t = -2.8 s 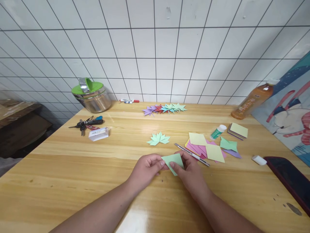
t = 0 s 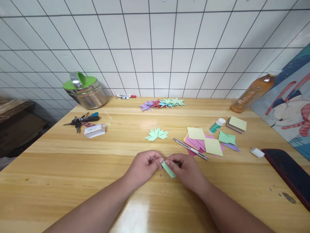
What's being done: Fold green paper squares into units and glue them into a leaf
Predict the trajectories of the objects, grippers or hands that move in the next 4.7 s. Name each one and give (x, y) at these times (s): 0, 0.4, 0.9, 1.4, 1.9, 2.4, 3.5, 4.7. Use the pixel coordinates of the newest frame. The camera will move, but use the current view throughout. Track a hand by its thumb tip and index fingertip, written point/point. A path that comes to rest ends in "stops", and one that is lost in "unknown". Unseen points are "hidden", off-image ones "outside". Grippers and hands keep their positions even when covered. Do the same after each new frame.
light green origami paper: (169, 169) (168, 170) (168, 171) (166, 162) (166, 173) (167, 175) (162, 159) (166, 162)
left hand: (164, 159)/(162, 166) (162, 159)/(161, 165) (163, 159)/(163, 159) (164, 158)/(163, 155) (168, 171)/(161, 179) (169, 172)/(160, 181) (164, 156)/(163, 166) (169, 163)/(165, 171)
right hand: (167, 161)/(164, 166) (168, 162)/(166, 167) (170, 163)/(170, 169) (170, 158)/(171, 165) (167, 162)/(165, 160) (173, 154)/(170, 159) (167, 159)/(168, 163) (168, 159)/(169, 164)

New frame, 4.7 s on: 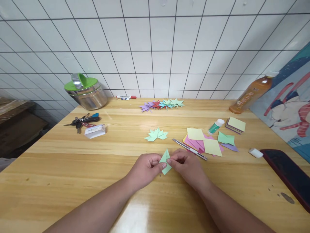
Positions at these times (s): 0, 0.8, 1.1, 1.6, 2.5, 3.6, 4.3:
light green origami paper: (165, 162) (161, 166) (160, 167) (162, 169) (163, 154) (163, 156) (165, 153)
left hand: (168, 163)/(164, 171) (160, 153)/(159, 159) (162, 155)/(160, 161) (164, 157)/(163, 162) (158, 151)/(162, 157) (164, 156)/(163, 163) (164, 159)/(166, 165)
right hand: (167, 159)/(168, 164) (166, 163)/(170, 170) (165, 164)/(165, 164) (165, 162)/(166, 167) (171, 163)/(164, 164) (171, 163)/(164, 161) (169, 159)/(171, 159)

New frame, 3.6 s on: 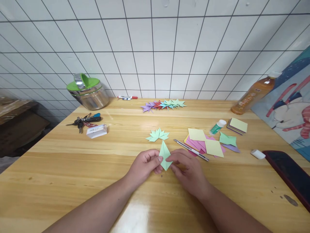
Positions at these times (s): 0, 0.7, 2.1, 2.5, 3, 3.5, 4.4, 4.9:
light green origami paper: (165, 156) (167, 153) (164, 165) (163, 167) (164, 156) (165, 152) (168, 156) (168, 160)
right hand: (173, 164)/(166, 161) (170, 159)/(173, 160) (165, 168)/(171, 172) (166, 169)/(171, 173) (166, 161)/(171, 166) (168, 161)/(170, 160) (175, 161)/(169, 151) (170, 157)/(170, 159)

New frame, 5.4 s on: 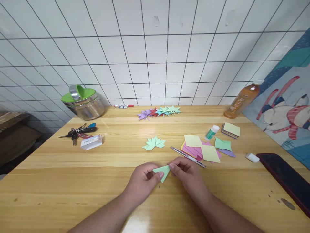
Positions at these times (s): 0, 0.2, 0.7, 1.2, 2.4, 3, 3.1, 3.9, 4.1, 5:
light green origami paper: (163, 172) (163, 171) (164, 170) (166, 169) (164, 170) (165, 171) (166, 172) (159, 164) (161, 167) (162, 166)
left hand: (164, 173)/(162, 179) (164, 173)/(161, 179) (162, 169)/(163, 173) (164, 173)/(166, 177) (158, 174)/(162, 169) (161, 177)/(169, 161) (160, 177)/(169, 161) (158, 167)/(156, 155) (160, 170)/(161, 161) (159, 171)/(161, 164)
right hand: (170, 164)/(170, 169) (170, 164)/(169, 168) (167, 165)/(167, 168) (165, 170)/(166, 170) (169, 175)/(163, 164) (165, 173)/(163, 168) (165, 173)/(163, 167) (169, 179)/(168, 149) (166, 178)/(165, 151) (165, 174)/(160, 164)

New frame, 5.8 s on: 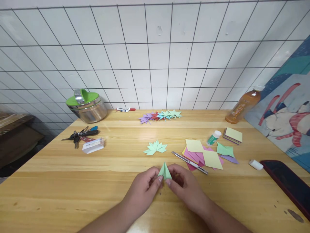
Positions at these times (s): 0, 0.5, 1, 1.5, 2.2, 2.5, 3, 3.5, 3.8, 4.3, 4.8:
light green origami paper: (165, 172) (165, 174) (165, 178) (166, 183) (160, 169) (162, 170) stops
left hand: (163, 176)/(162, 185) (165, 180)/(164, 187) (166, 184)/(164, 190) (165, 187)/(167, 193) (160, 172)/(162, 177) (162, 175)/(162, 180) (166, 180)/(166, 184) (166, 178)/(166, 185) (166, 177)/(166, 184) (164, 176)/(166, 180) (163, 175)/(164, 182)
right hand: (166, 179)/(166, 179) (166, 178)/(169, 183) (167, 177)/(170, 182) (169, 174)/(172, 179) (171, 184)/(164, 175) (166, 185)/(160, 185) (167, 177)/(166, 179) (167, 177)/(168, 170) (164, 178)/(166, 180) (167, 177)/(168, 169) (167, 182)/(166, 184)

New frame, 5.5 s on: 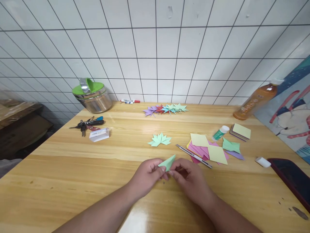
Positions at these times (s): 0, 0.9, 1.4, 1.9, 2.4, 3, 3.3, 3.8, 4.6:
right hand: (170, 172)/(171, 174) (170, 169)/(177, 174) (169, 167)/(172, 172) (169, 168)/(174, 175) (169, 168)/(170, 171) (170, 167)/(170, 168) (172, 162)/(176, 169) (170, 164)/(173, 168) (170, 165)/(177, 172)

